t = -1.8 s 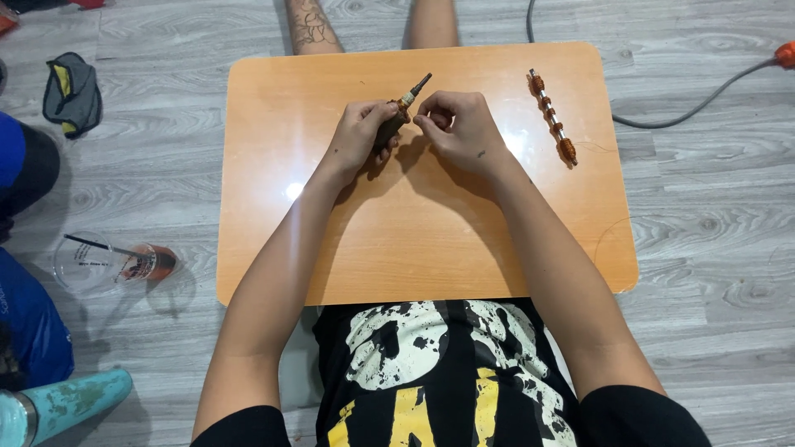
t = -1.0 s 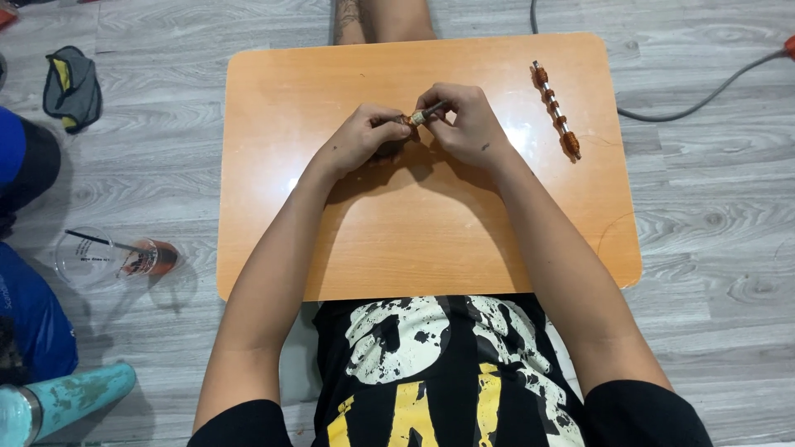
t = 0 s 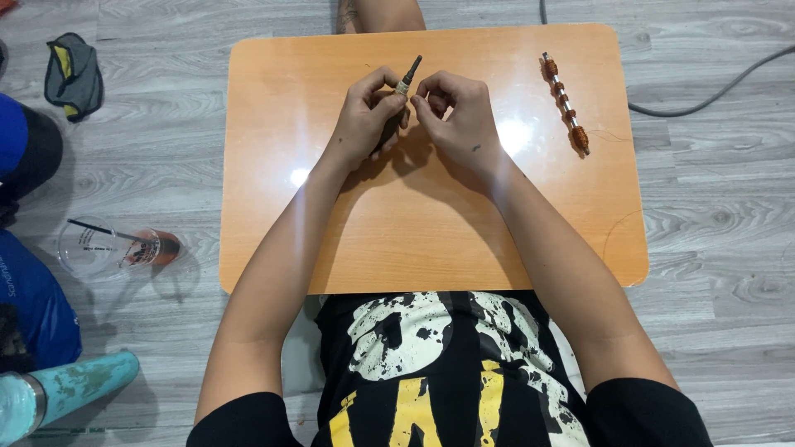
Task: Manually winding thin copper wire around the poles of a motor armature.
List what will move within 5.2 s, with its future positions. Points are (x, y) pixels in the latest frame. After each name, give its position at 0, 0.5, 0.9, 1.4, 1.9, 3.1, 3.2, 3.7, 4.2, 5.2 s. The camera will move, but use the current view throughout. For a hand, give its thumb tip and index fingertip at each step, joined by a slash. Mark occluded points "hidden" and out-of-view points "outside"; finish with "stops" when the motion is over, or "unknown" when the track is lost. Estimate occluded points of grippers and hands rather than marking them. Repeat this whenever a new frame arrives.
dark motor armature with steel shaft: (389, 118) (370, 109) (377, 110) (399, 105) (404, 96) (417, 85) (415, 82) (413, 85) (414, 85) (424, 94)
thin copper wire: (409, 98) (401, 88) (390, 85) hidden hidden hidden hidden hidden hidden hidden
left hand: (402, 95)/(401, 98) (369, 77)/(374, 80) (372, 74)/(377, 76) (396, 80)/(399, 80) (387, 80)/(398, 79) (393, 60)/(407, 62) (389, 60)/(402, 60) (390, 60)/(403, 59) (393, 65)/(406, 63) (403, 73)/(414, 65)
right hand: (415, 103)/(416, 107) (428, 98)/(428, 106) (401, 117)/(399, 120) (395, 119)/(391, 122) (391, 118)/(405, 107) (404, 105)/(429, 85) (407, 100)/(426, 83) (407, 104)/(426, 84) (408, 105)/(430, 85) (416, 115)/(421, 68)

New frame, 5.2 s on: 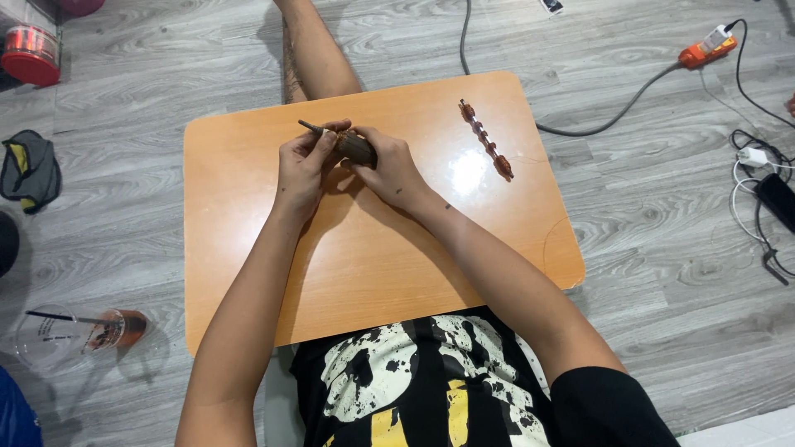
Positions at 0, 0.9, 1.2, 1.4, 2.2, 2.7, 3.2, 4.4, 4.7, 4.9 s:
thin copper wire: hidden (343, 138) (341, 137) (342, 133) (338, 159) stops
left hand: (332, 133)/(342, 125) (335, 136)/(343, 123) (335, 138)/(338, 115) (336, 145)/(328, 108) (276, 130)/(226, 82) (241, 112)/(187, 83) (157, 147)/(172, 136) (191, 139)/(202, 154) (195, 127)/(220, 116) (233, 135)/(250, 116)
right hand: (353, 166)/(350, 127) (350, 156)/(354, 126) (350, 154)/(354, 125) (347, 152)/(354, 125) (352, 177)/(349, 126) (400, 149)/(421, 64) (445, 117)/(448, 56) (529, 98)/(468, 57) (469, 95)/(468, 123) (455, 111)/(464, 131)

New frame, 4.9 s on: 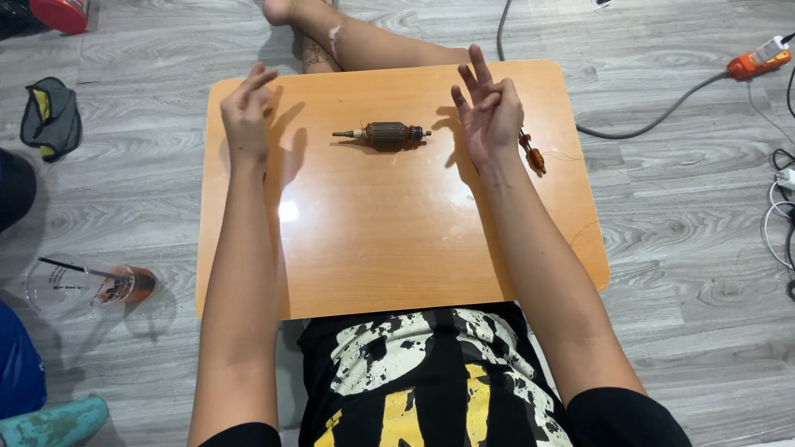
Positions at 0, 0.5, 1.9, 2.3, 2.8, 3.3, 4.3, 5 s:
dark motor armature with steel shaft: (386, 133) (381, 130) (380, 234) stops
thin copper wire: (364, 133) hidden (375, 139) (384, 124) (383, 121) (374, 132) (371, 98) (386, 80)
left hand: (262, 93)/(279, 76) (372, 151)/(375, 121) (380, 150)/(383, 110) (370, 143)/(375, 121) (363, 131)/(370, 116) (366, 136)/(371, 122) (310, 98)/(320, 95) (277, 88)/(289, 83)
right hand: (490, 89)/(499, 109) (376, 148)/(372, 107) (381, 143)/(376, 137) (392, 123)/(394, 125) (392, 121)/(397, 122) (375, 143)/(373, 116) (416, 100)/(414, 99) (449, 81)/(443, 83)

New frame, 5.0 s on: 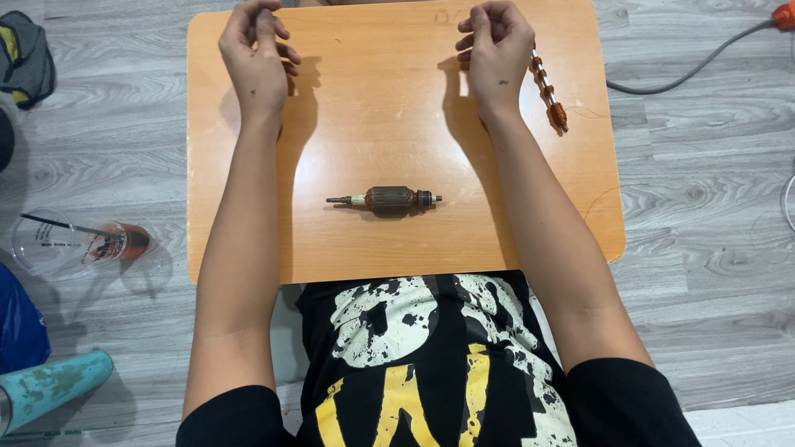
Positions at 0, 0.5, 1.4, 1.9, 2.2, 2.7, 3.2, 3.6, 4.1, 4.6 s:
thin copper wire: (397, 9) hidden hidden hidden hidden hidden (398, 52) (405, 46) (415, 44) (410, 40)
left hand: (265, 12)/(280, 6) (216, 12)/outside (154, 18)/outside (106, 33)/(68, 11) (247, 22)/outside (394, 76)/(383, 71) (367, 64)/(370, 58) (361, 53)/(359, 59) (360, 59)/(364, 64) (346, 55)/(348, 63)
right hand: (475, 12)/(467, 15) (524, 9)/(508, 19) (510, 2)/outside (419, 58)/(415, 54) (401, 67)/(401, 73) (400, 57)/(419, 85) (422, 41)/(458, 82) (442, 19)/(474, 67) (462, 10)/(486, 59) (471, 8)/(492, 56)

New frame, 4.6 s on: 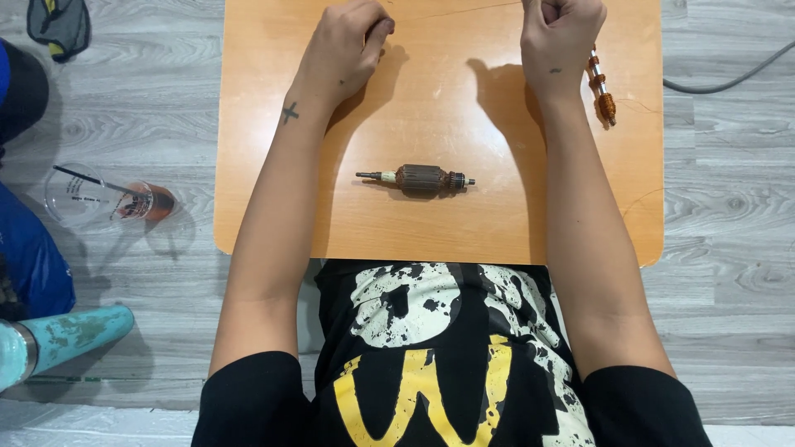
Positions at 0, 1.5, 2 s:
thin copper wire: (457, 11) (407, 33) (411, 23)
left hand: (388, 24)/(389, 33) (367, 10)/(367, 36) (354, 1)/outside
right hand: outside/(543, 33) (427, 54)/(441, 73) (446, 41)/(459, 69)

